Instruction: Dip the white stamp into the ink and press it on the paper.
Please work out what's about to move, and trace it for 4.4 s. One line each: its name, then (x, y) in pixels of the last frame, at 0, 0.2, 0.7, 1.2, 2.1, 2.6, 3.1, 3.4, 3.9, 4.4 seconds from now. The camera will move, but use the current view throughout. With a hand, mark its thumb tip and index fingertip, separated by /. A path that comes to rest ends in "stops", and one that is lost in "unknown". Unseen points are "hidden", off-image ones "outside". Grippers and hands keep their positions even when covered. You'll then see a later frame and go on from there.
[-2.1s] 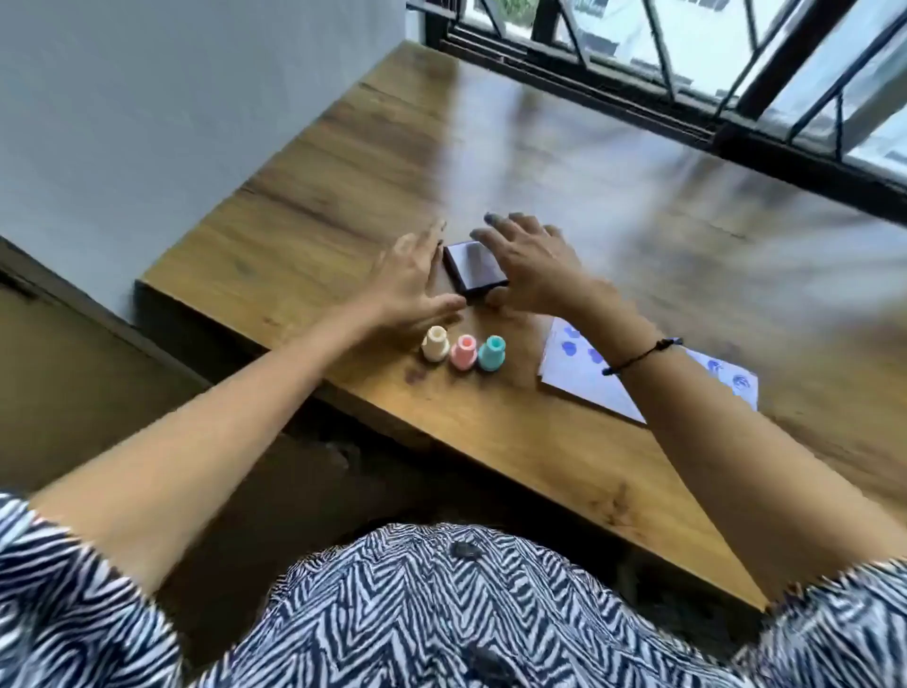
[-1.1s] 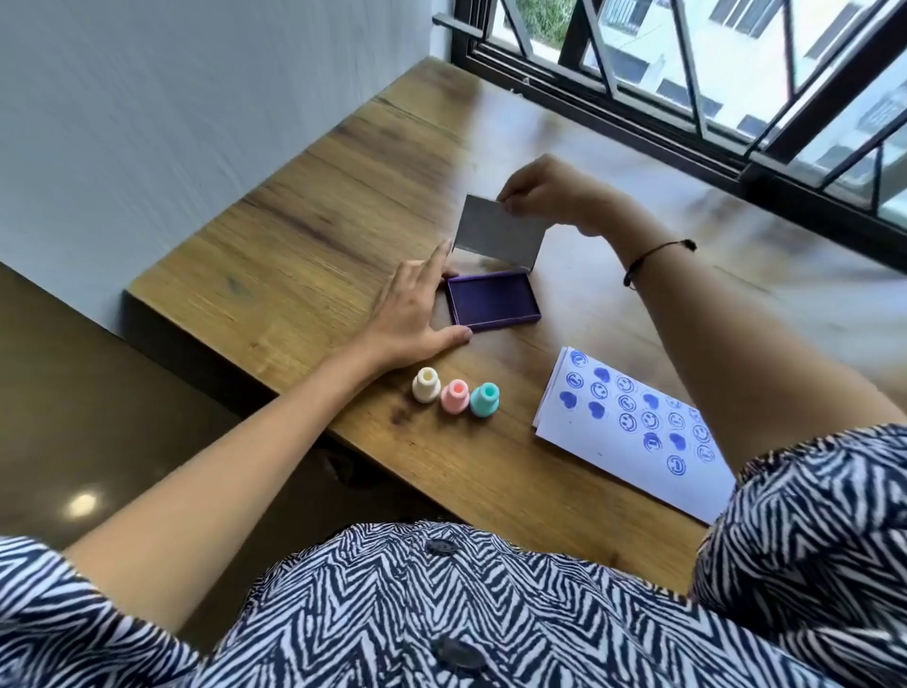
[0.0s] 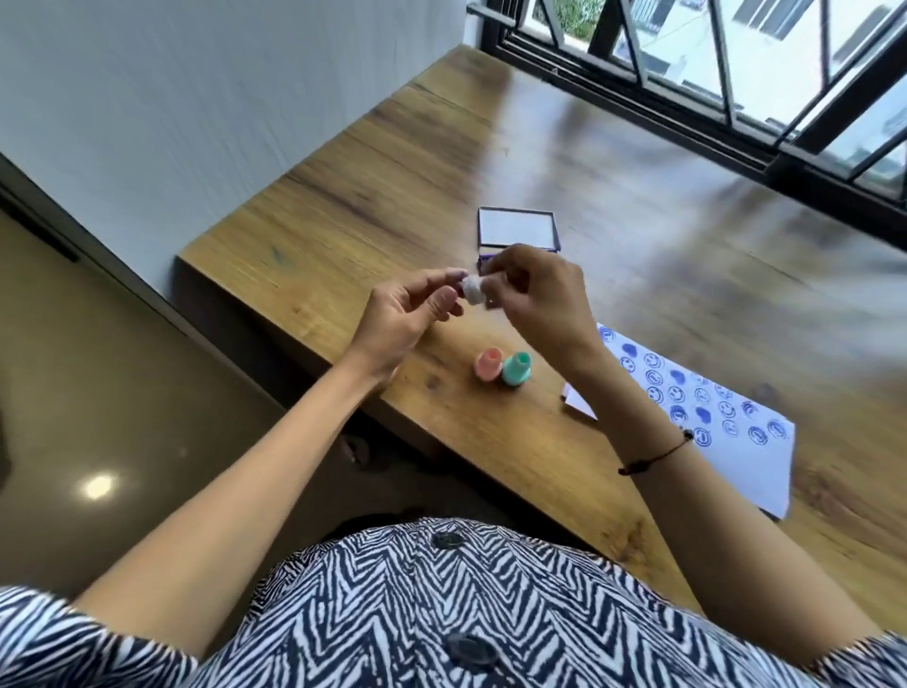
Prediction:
white stamp: (478, 289) (487, 289) (504, 264) (523, 245) (538, 258) (618, 382) (596, 389) (591, 392) (587, 391) (658, 371)
white stamp cap: (468, 288) (477, 289) (491, 264) (474, 263) (478, 259) (589, 443) (572, 431) stops
left hand: (453, 293)/(462, 266) (473, 293)/(473, 268) (488, 267)/(494, 257) (473, 261)/(477, 258) (480, 258)/(485, 254) (593, 452)/(593, 427) (579, 437)/(569, 411) stops
right hand: (492, 280)/(485, 274) (498, 288)/(491, 279) (513, 262)/(506, 256) (535, 234)/(525, 232) (543, 254)/(529, 251) (618, 383)/(616, 372) (603, 380)/(596, 373) (591, 385)/(584, 386) (591, 389)/(583, 389) (651, 369)/(653, 360)

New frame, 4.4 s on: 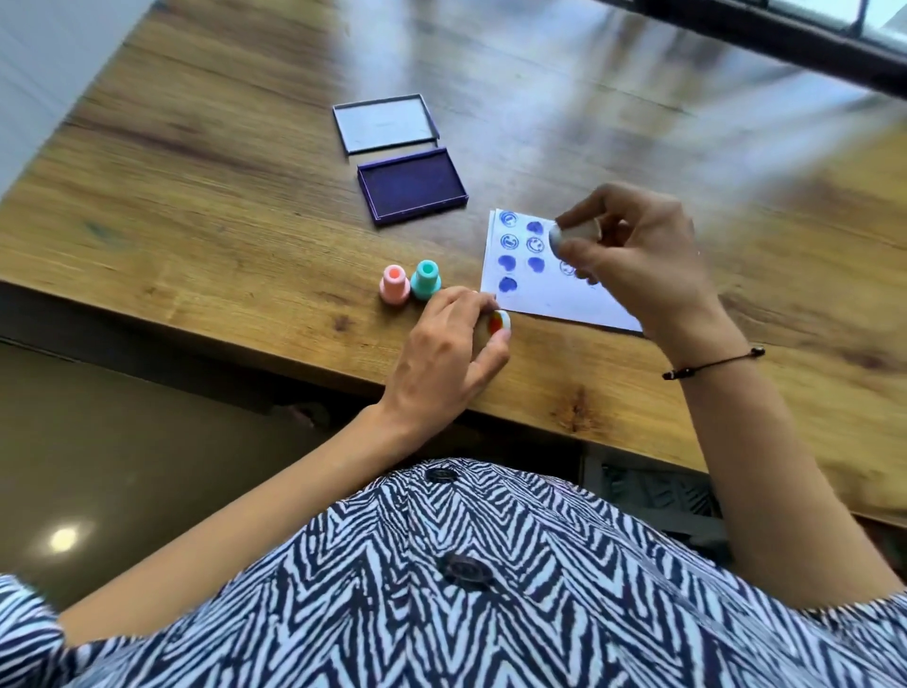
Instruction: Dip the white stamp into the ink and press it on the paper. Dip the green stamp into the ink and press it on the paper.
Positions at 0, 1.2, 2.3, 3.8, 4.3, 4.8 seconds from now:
white stamp: (564, 240) (543, 243) (530, 137) stops
green stamp: (425, 277) hidden (442, 223) (385, 162) (411, 134) (450, 168)
white stamp cap: (499, 323) (514, 243) (524, 156) stops
green stamp cap: (424, 289) hidden (426, 231) (352, 191) stops
left hand: (507, 327)/(494, 308) (517, 243)/(519, 238) (378, 207)/(383, 191) (358, 196)/(355, 190) (366, 201)/(366, 194) (358, 197)/(362, 189)
right hand: (556, 240)/(556, 229) (526, 241)/(529, 228) (443, 225)/(431, 215) (384, 160)/(370, 159) (414, 142)/(397, 138) (448, 173)/(431, 169)

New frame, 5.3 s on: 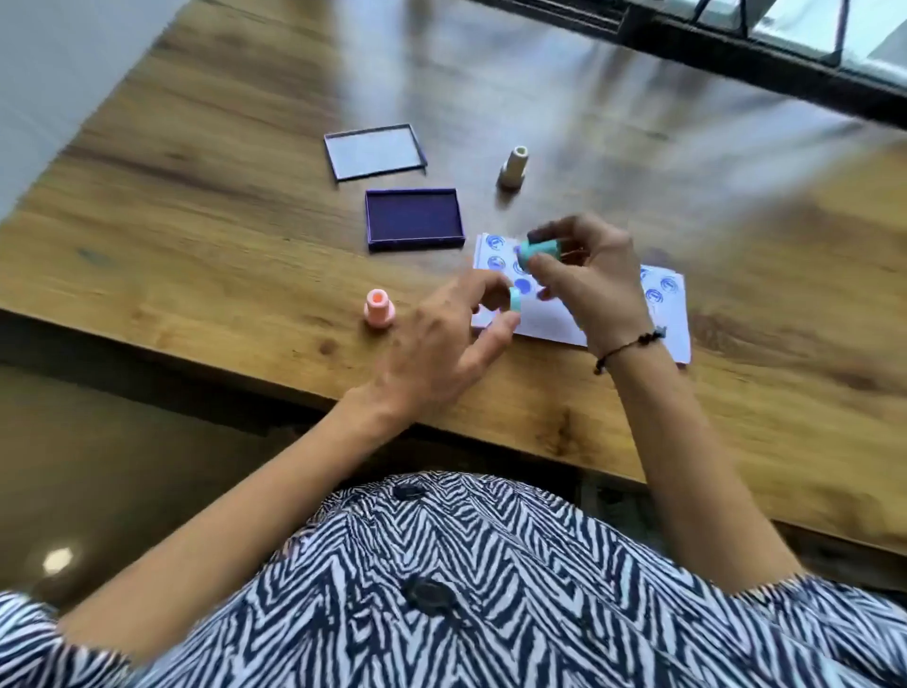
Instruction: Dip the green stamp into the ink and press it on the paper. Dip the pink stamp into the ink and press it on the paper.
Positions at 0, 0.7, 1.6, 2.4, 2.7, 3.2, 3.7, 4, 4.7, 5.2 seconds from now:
green stamp: (539, 252) (528, 303) (589, 266) (567, 317) (541, 313) (552, 295) (560, 166) (559, 170) (557, 180) (557, 180)
pink stamp: (378, 306) (378, 306) (378, 306) (378, 306) (378, 306) (378, 306) (378, 306) (378, 306) (407, 285) (414, 162)
green stamp cap: (514, 299) (500, 333) (499, 329) (501, 320) (508, 305) (526, 294) (535, 257) (540, 237) (550, 195) (550, 195)
pink stamp cap: (378, 319) (378, 319) (378, 319) (378, 319) (378, 319) (378, 319) (378, 319) (378, 319) (386, 289) (362, 231)
left hand: (513, 309)/(508, 289) (501, 339)/(488, 315) (505, 341)/(489, 320) (501, 337)/(495, 307) (509, 321)/(518, 301) (523, 300)/(526, 300) (412, 194)/(423, 169) (362, 244)/(382, 219) (384, 286)/(392, 275) (361, 228)/(368, 225)
right hand: (531, 259)/(529, 241) (523, 303)/(521, 290) (572, 267)/(569, 258) (556, 312)/(559, 305) (532, 312)/(536, 300) (536, 289)/(539, 281) (566, 166)/(569, 149) (537, 157)/(561, 118) (393, 275)/(393, 286) (425, 142)/(412, 142)

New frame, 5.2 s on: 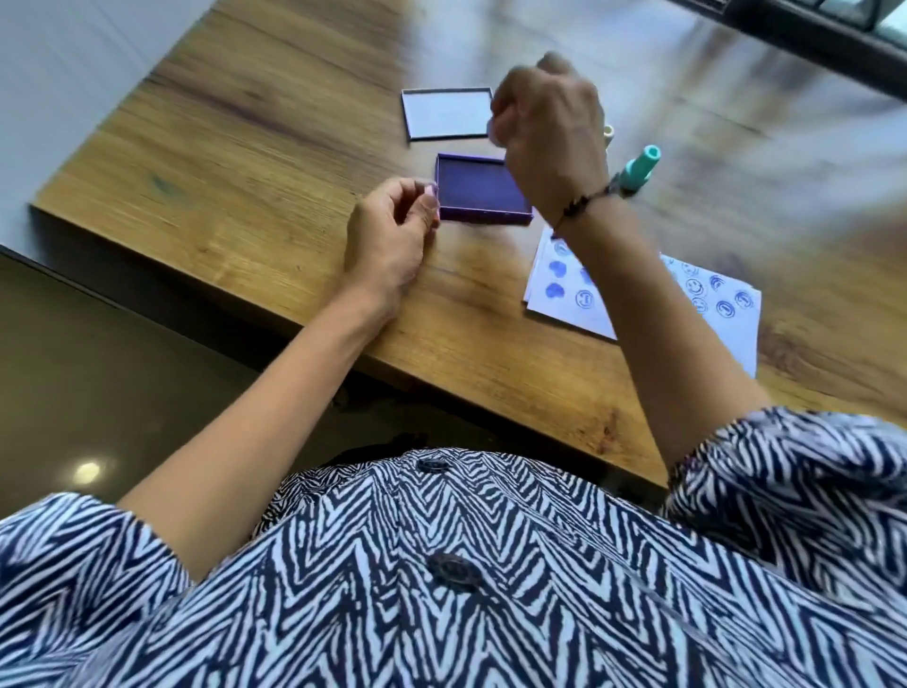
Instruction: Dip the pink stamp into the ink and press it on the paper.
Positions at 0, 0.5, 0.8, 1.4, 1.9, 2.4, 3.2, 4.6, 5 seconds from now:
pink stamp: (497, 129) (460, 185) (465, 182) (498, 183) (639, 302) (622, 306) (602, 306) (647, 331) (639, 293)
pink stamp cap: (432, 196) (436, 195) (437, 195) (455, 207) (586, 328) (584, 326) (569, 327) (592, 319) (612, 287)
left hand: (433, 192)/(439, 190) (437, 194)/(436, 185) (439, 192)/(436, 185) (456, 207)/(458, 192) (575, 329)/(589, 314) (579, 327)/(589, 306) (576, 324)/(580, 318) (595, 314)/(609, 307) (613, 279)/(630, 285)
right hand: (514, 108)/(498, 106) (465, 174)/(451, 171) (467, 165)/(446, 171) (502, 172)/(480, 171) (629, 297)/(633, 290) (625, 305)/(623, 293) (610, 297)/(606, 292) (637, 323)/(650, 313) (623, 279)/(636, 275)

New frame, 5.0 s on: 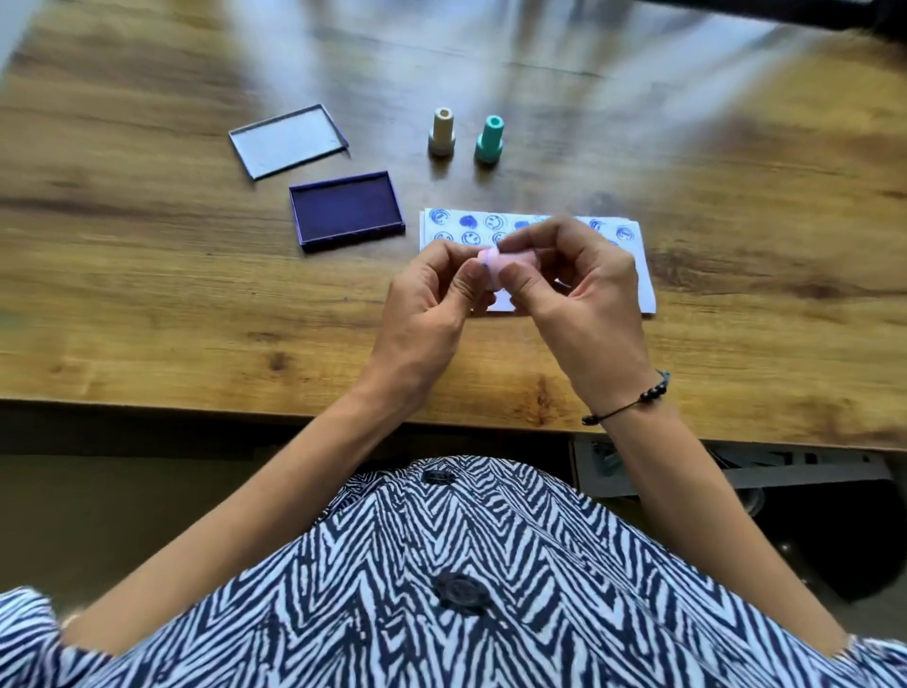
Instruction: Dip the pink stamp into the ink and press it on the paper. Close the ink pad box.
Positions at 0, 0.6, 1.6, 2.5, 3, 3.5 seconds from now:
ink pad lid: (288, 140) (288, 140) (311, 109) (352, 150) (374, 216) (355, 210)
pink stamp: (513, 264) hidden hidden hidden (475, 155) (475, 155)
pink stamp cap: (488, 267) hidden hidden hidden (469, 171) (469, 171)
left hand: (484, 259)/(500, 260) (367, 157)/(371, 143) (267, 83)/(281, 79) (285, 118)/(291, 50) (313, 263)/(240, 125) (332, 251)/(245, 134)
right hand: (490, 257)/(499, 250) (490, 150)/(489, 144) (298, 60)/(355, 79) (274, 139)/(346, 106) (331, 236)/(397, 180) (321, 244)/(370, 193)

